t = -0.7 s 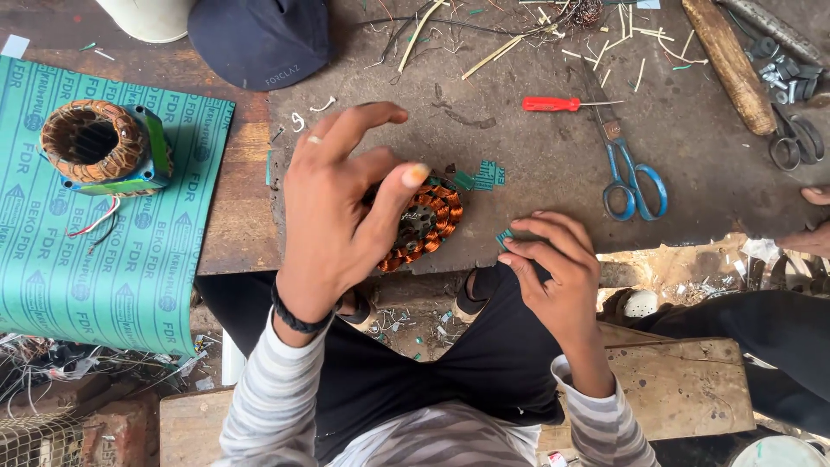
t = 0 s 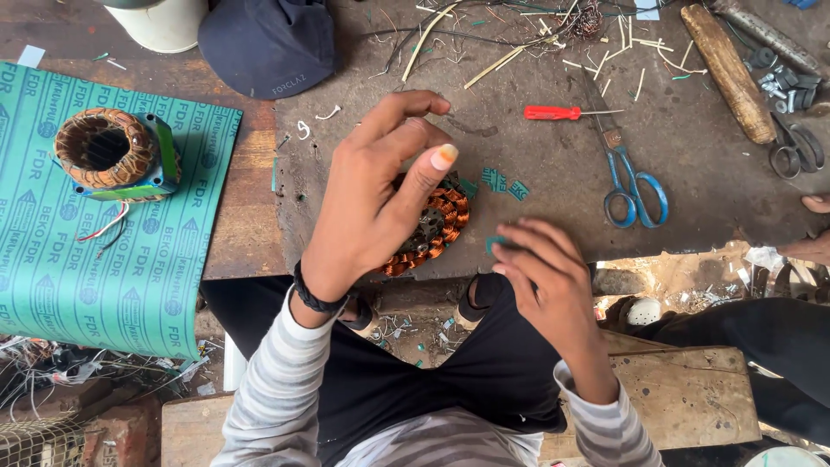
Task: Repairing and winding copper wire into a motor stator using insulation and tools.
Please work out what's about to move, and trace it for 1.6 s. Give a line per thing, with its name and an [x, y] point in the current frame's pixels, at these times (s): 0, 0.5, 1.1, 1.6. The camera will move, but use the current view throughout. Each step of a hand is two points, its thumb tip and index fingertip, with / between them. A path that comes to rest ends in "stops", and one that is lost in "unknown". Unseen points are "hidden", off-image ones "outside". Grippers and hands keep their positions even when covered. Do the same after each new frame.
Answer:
small green insulation paper piece: [495, 244] [512, 232] hidden hidden
left hand: [452, 152]/[445, 153] [458, 175]/[449, 151] [458, 176]/[447, 159] [453, 171]/[446, 160]
right hand: [498, 267]/[497, 250] [510, 239]/[510, 220] [502, 204]/[500, 176] [489, 236]/[484, 213]

